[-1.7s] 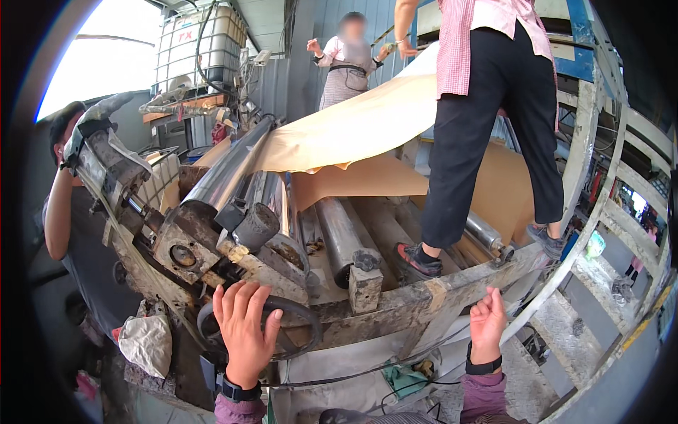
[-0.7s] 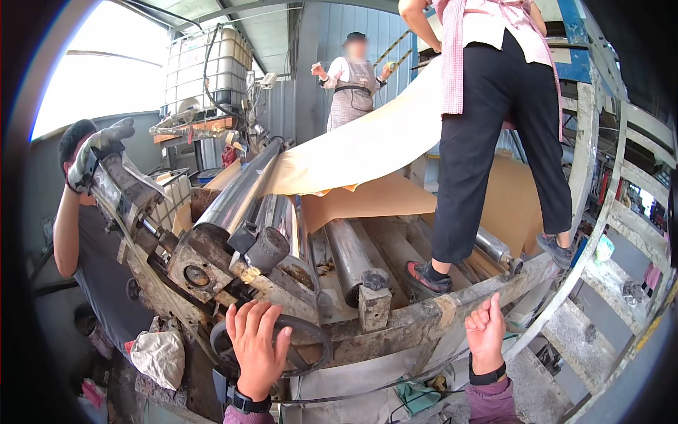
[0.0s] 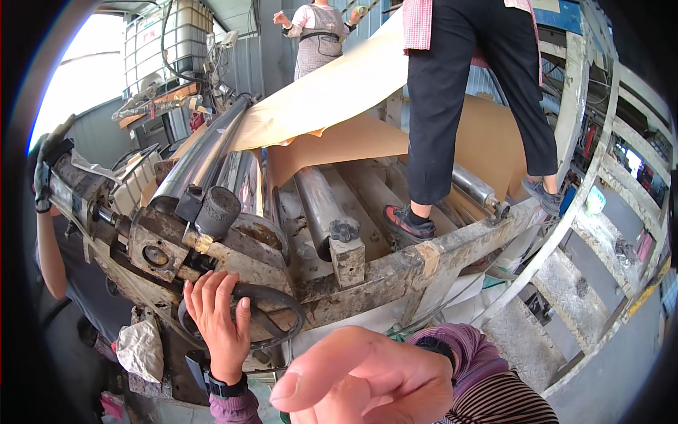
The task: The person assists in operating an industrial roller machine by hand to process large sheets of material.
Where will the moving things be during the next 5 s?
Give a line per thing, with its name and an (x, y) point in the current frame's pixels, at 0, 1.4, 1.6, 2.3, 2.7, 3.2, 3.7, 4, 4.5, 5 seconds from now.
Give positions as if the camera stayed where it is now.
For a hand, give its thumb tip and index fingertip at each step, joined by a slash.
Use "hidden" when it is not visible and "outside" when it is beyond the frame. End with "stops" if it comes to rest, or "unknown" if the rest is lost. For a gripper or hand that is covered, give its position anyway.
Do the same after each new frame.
black metal handwheel: (242, 315) (240, 313) (238, 315) (248, 308) (242, 315) (234, 312) (222, 313) (231, 317) (234, 316) (236, 321)
left hand: (247, 296)/(231, 276) (251, 296)/(236, 273) (248, 298)/(233, 276) (248, 295)/(234, 273) (251, 301)/(234, 279) (257, 297)/(236, 267) (229, 319)/(205, 296) (241, 314)/(217, 285) (252, 316)/(226, 288) (269, 332)/(245, 305)
right hand: outside/(260, 377) (497, 400)/(507, 388) (519, 411)/(517, 387) (290, 418)/(187, 320) (337, 418)/(257, 347) (261, 277)/(262, 271) (240, 282)/(252, 271) (246, 289)/(253, 279) (261, 284)/(266, 278) (287, 291)/(288, 289)

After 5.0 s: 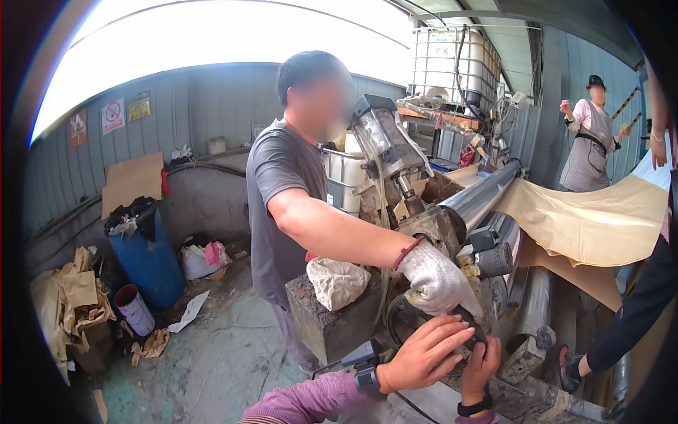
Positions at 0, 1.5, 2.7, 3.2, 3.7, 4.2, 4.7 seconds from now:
left hand: (458, 355)/(470, 328) (401, 323)/(416, 316) (421, 302)/(427, 292) (429, 304)/(443, 288) (437, 352)/(462, 337) (404, 318)/(392, 293) (405, 316)/(402, 292)
right hand: (479, 343)/(478, 342) (462, 319)/(458, 332) (473, 323)/(468, 322) (472, 327)/(470, 334) (486, 343)/(477, 346) (483, 327)/(476, 328) (481, 344)/(476, 348)

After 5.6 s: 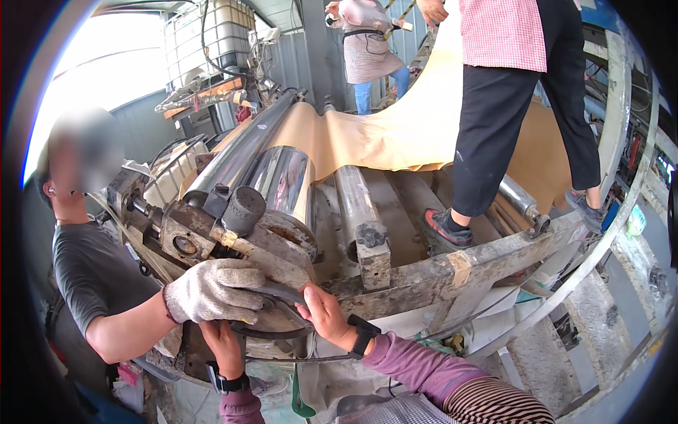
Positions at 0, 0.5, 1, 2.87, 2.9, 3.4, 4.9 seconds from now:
left hand: (219, 320)/(207, 302) (224, 320)/(210, 305) (224, 320)/(207, 306) (213, 322)/(199, 305) (215, 323)/(200, 305) (222, 316)/(208, 298) (283, 293)/(256, 277)
right hand: (305, 290)/(298, 300) (309, 289)/(299, 296) (311, 291)/(301, 300) (445, 240)/(435, 231) (445, 242)/(435, 234) (363, 312)/(353, 299) (392, 337)/(386, 331)

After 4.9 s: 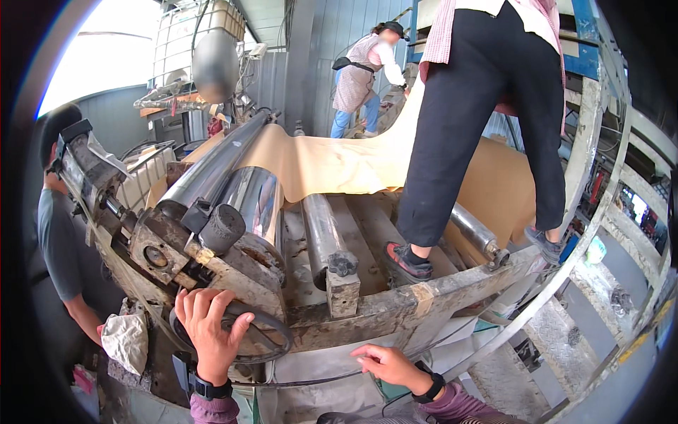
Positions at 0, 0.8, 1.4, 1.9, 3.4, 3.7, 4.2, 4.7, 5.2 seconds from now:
left hand: (256, 314)/(228, 296) (255, 317)/(226, 297) (242, 306)/(222, 284) (205, 281)/(199, 272) (244, 302)/(231, 291) (243, 299)/(232, 289) (245, 305)/(232, 294) stops
right hand: (359, 361)/(353, 355) (354, 365)/(345, 358) (394, 385)/(388, 377) (455, 394)/(451, 388) (435, 408)/(429, 402) (432, 404)/(427, 398) (424, 397)/(418, 393) (423, 396)/(417, 393) (430, 399)/(425, 393)

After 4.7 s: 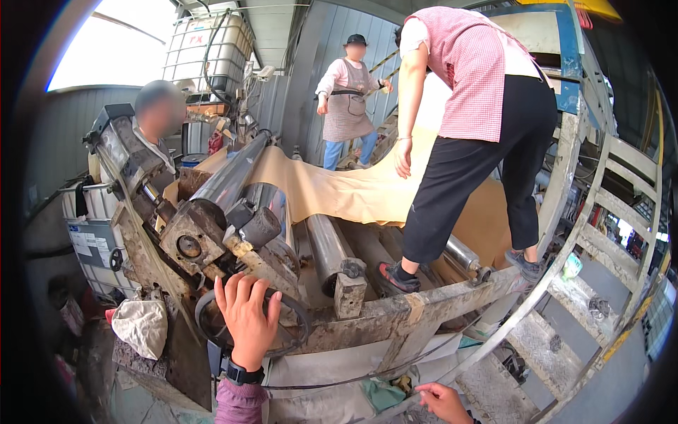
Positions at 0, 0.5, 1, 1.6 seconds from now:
left hand: (277, 295)/(267, 285) (280, 294)/(269, 284) (272, 292)/(262, 283) (250, 278)/(240, 268)

